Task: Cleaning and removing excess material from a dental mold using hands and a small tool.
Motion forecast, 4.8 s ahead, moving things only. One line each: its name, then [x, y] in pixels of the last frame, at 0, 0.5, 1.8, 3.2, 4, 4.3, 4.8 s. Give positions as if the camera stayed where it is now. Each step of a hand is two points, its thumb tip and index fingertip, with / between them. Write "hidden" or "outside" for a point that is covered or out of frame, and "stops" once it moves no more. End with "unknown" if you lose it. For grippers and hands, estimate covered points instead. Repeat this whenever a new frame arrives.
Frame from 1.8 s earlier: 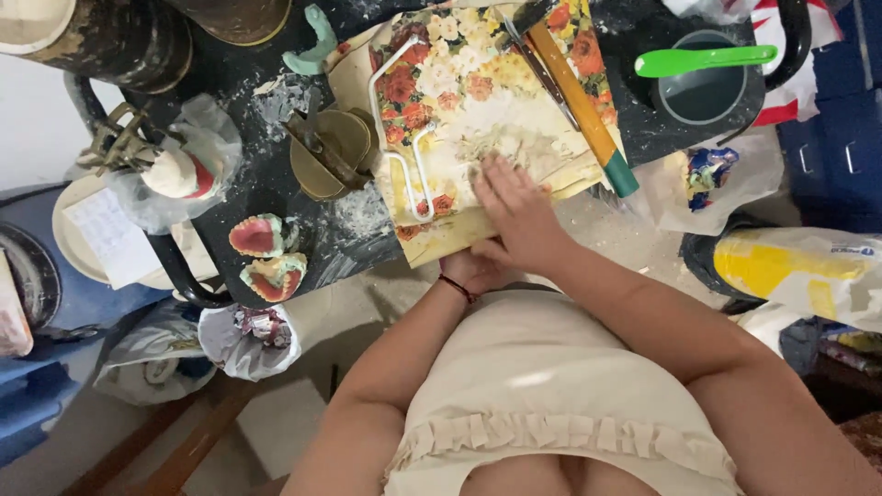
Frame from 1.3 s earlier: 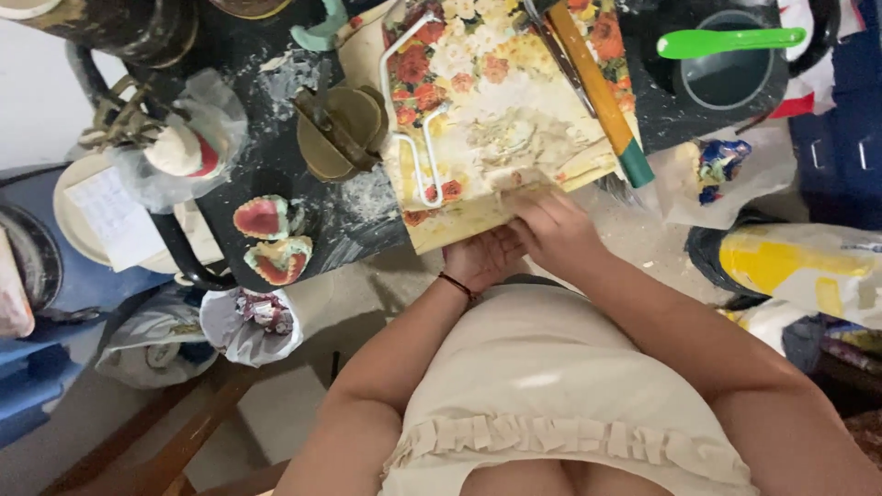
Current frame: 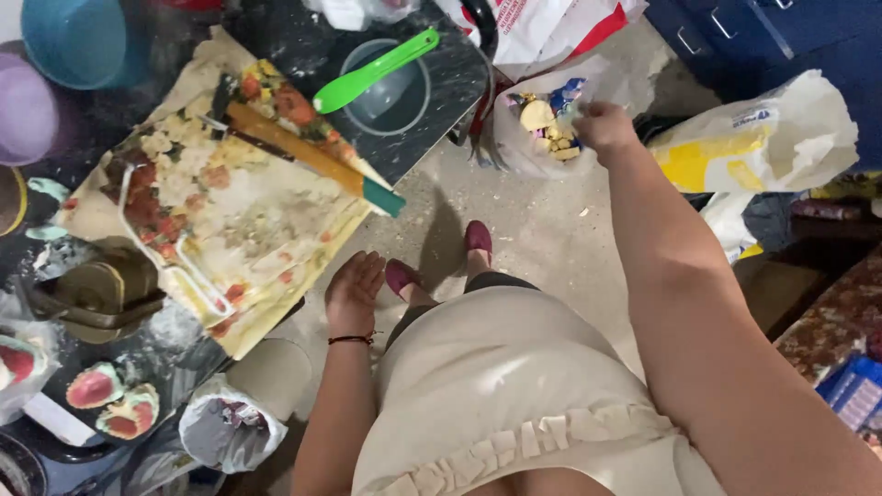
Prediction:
wooden-handled hammer: [303, 152] [303, 152] [256, 132] [299, 116] [299, 116] [292, 116] [276, 122]
white-framed coping saw: [163, 245] [163, 245] [148, 252] [112, 271] [100, 259] stops
thin metal knife: [255, 142] [255, 142] [207, 141] [257, 95] stops
dark metal flask clamp: [94, 311] [94, 311] [94, 311] [94, 311] [81, 312] [63, 323] [45, 314]
brass dental flask base: [105, 292] [105, 292] [105, 292] [105, 292] [97, 295] [86, 305] [88, 301]
left hand: [351, 267]/[363, 255] [386, 260]/[392, 244] [230, 308]/[207, 295] [218, 324]/[187, 306] [128, 324]/[62, 317] [127, 326]/[42, 317] [101, 294]/[66, 310]
right hand: [574, 125]/[585, 110] [585, 129]/[585, 113] [272, 161]/[256, 151] [231, 174]/[229, 173] [526, 119]/[523, 144] [359, 189]/[339, 167] [339, 158]/[334, 144]

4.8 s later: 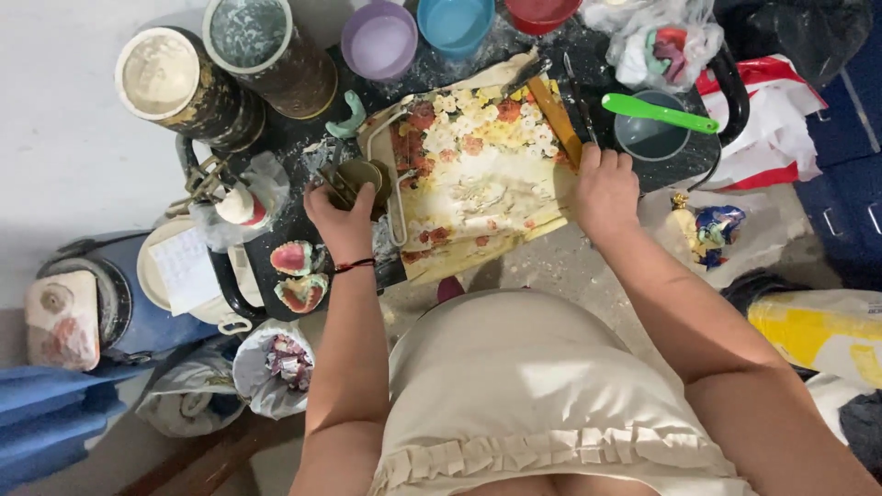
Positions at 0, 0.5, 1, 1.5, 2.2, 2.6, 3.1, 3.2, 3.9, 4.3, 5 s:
wooden-handled hammer: [555, 121] [594, 161] [633, 186] [599, 190] [571, 139] [546, 180] stops
dark metal flask clamp: [335, 179] [365, 181] [477, 152] [499, 154] [501, 146] [491, 131] [496, 131] [491, 139] [492, 145] stops
brass dental flask base: [354, 186] [369, 203] [435, 170] [492, 142] [491, 140] [478, 132] [488, 145] [486, 149] [499, 151] [506, 153] [507, 157]
left hand: [367, 185]/[333, 186] [351, 195]/[352, 171] [480, 122]/[466, 138] [507, 126]/[510, 107] [501, 117]/[506, 107] [487, 151]/[456, 94] [469, 157]/[486, 123] [486, 188]/[493, 132] [511, 162]/[504, 146] [510, 158]/[496, 118] [510, 162]/[495, 129]
right hand: [586, 166]/[593, 154] [583, 219]/[594, 193] [607, 253]/[609, 236] [596, 253]/[593, 252] [592, 217]/[601, 184] [500, 190]/[522, 181] [481, 154]/[493, 157] [473, 159]/[491, 162] [442, 154]/[485, 166] [475, 123]/[548, 156] [471, 138]/[522, 152]

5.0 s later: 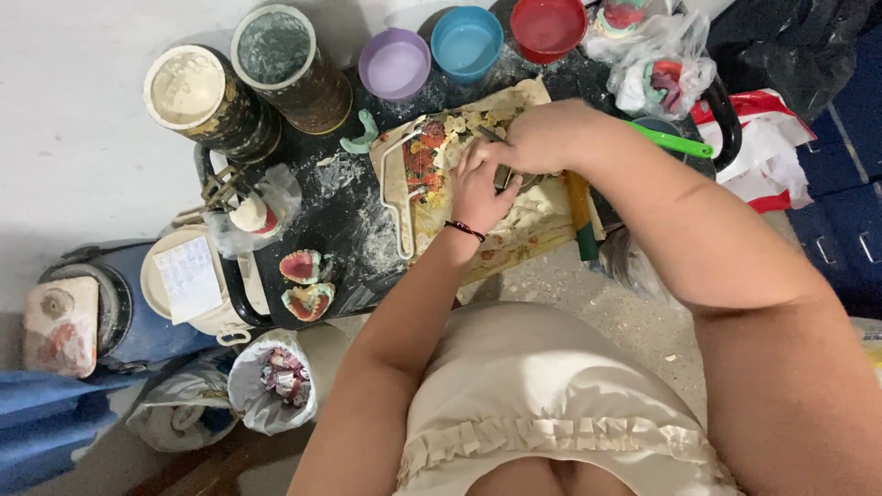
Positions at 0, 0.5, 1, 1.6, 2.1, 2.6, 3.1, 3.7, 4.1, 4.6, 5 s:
wooden-handled hammer: [577, 190] [577, 190] [577, 190] [577, 190] [577, 190] [577, 190] [577, 190] [607, 151] [613, 155] [624, 168] [616, 180]
dark metal flask clamp: [502, 165] [504, 171] [519, 155] [448, 170] [323, 184] [325, 193] stops
brass dental flask base: [514, 174] [517, 173] [519, 165] [514, 201] [495, 238] [494, 226] [508, 183] [520, 150] [524, 154] [528, 165] [533, 172]
left hand: [517, 178]/[503, 147] [520, 177]/[503, 142] [522, 167]/[505, 146] [459, 174]/[428, 161] [354, 190]/[306, 177] [310, 230]/[280, 203] [519, 196]/[505, 156] [534, 183]/[505, 129] [527, 186]/[510, 127] [537, 191]/[514, 136] [542, 202]/[520, 139]
right hand: [484, 152]/[531, 167] [481, 149]/[515, 163] [534, 213]/[529, 133] [518, 230]/[534, 176] [513, 254]/[504, 237] [519, 242]/[503, 235] [547, 198]/[533, 182] [589, 207]/[588, 219] [611, 200]/[604, 208] [621, 207]/[608, 220] [618, 213]/[606, 227]

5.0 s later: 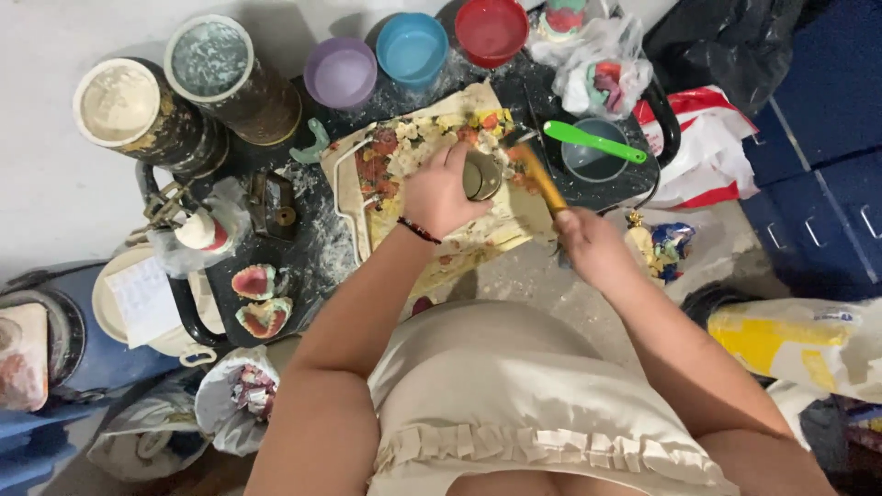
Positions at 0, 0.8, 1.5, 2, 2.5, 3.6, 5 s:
wooden-handled hammer: [543, 182] [529, 161] [540, 178] [497, 190] [515, 213] [504, 163] [504, 163]
brass dental flask base: [477, 175] [402, 153] [396, 149] stops
brass dental flask ring: hidden [458, 170] [470, 154] [447, 166] [427, 160] [464, 186] [533, 132]
plaster mold with pink denture: hidden [458, 168] [469, 154] [451, 163] [432, 157] [439, 191] [416, 235]
left hand: [491, 204]/[466, 143] [396, 125]/[383, 128] [484, 180]/[469, 119] [411, 131]/[447, 130] [388, 144]/[412, 118] [409, 152]/[434, 145] [452, 242]/[442, 220]
right hand: [561, 213]/[553, 226] [528, 205]/[537, 186] [555, 218]/[539, 234] [508, 233]/[508, 243] [528, 256]/[519, 256] [453, 214]/[481, 155] [443, 190]/[440, 174]

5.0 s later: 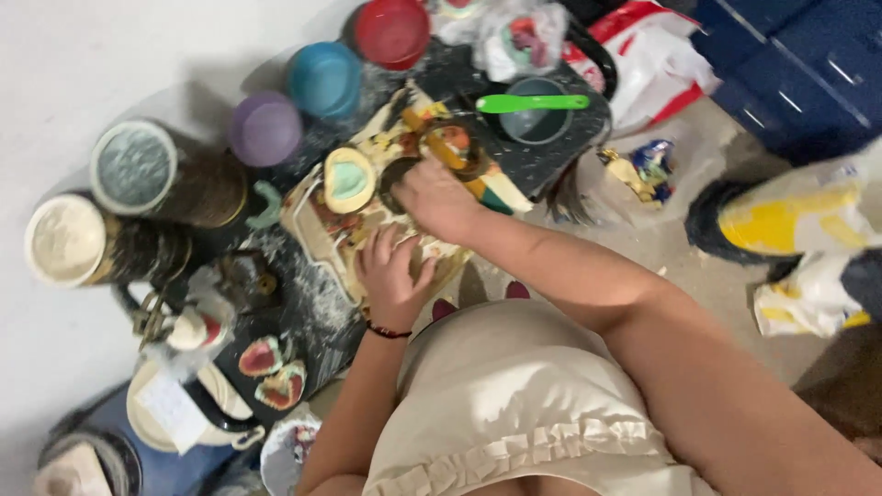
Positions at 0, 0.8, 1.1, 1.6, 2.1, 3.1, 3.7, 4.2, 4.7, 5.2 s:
wooden-handled hammer: [462, 163] [462, 163] [462, 163] [456, 162] [439, 153] [462, 188] [450, 207] [458, 161] [451, 152] [454, 154]
brass dental flask base: [349, 183] [349, 183] [349, 183] [351, 167] [326, 198] [377, 190] [384, 193] [386, 193] [386, 193] [405, 185]
rounded plaster piece: [418, 193] [677, 168] hidden hidden hidden hidden hidden hidden hidden hidden
left hand: [433, 255]/[416, 236] [455, 256]/[450, 242] [405, 243]/[393, 229] [378, 175]/[327, 146] [299, 189]/[303, 181] [341, 187]/[365, 166] [341, 179]/[368, 163] [325, 157]/[320, 150] [372, 154]/[337, 133] [399, 217]/[400, 151]
right hand: [408, 205]/[399, 191] [634, 210]/[655, 203] [555, 197]/[549, 197] [483, 217]/[494, 183] [484, 217]/[469, 212] [499, 224]/[508, 246] [493, 239]/[504, 261] [495, 205]/[500, 217] [493, 195]/[480, 166] [468, 257]/[456, 233]

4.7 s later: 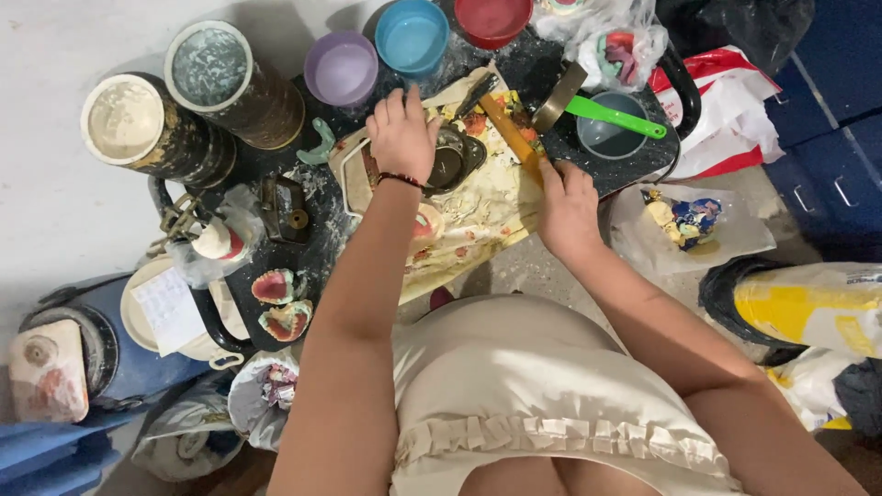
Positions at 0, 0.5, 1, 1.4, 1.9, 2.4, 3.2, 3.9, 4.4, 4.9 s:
brass dental flask base: [446, 163] [463, 159] [669, 240] [789, 230] [507, 286] [378, 287] [427, 225] stops
brass dental flask ring: [558, 96] [558, 96] [558, 96] [558, 96] [558, 96] [558, 96] [522, 100] [421, 185] [475, 188] hidden
flat dark flask lid: [471, 152] [471, 152] [471, 152] [471, 152] [471, 152] [471, 152] [471, 152] [471, 152] [471, 152] [444, 168]
plaster mold with pink denture: [423, 223] [423, 223] [423, 223] [423, 223] [423, 223] [409, 240] [484, 205] [484, 205] [484, 205] hidden
left hand: [438, 119]/[412, 89] [446, 189]/[468, 124] [639, 297]/[706, 220] [605, 295]/[603, 254] [485, 295]/[511, 247] [397, 310]/[348, 261] [458, 243]/[414, 199] [470, 204]/[391, 139] [426, 254]/[430, 188] [429, 253]/[421, 190]
right hand: [546, 194]/[543, 162] [503, 247]/[499, 220] [645, 245]/[643, 231] [784, 239]/[805, 220] [490, 260]/[476, 234] [425, 261]/[392, 207] [546, 111]/[550, 101] [450, 138]/[447, 154] [488, 235]/[472, 187] [454, 203]/[433, 147]

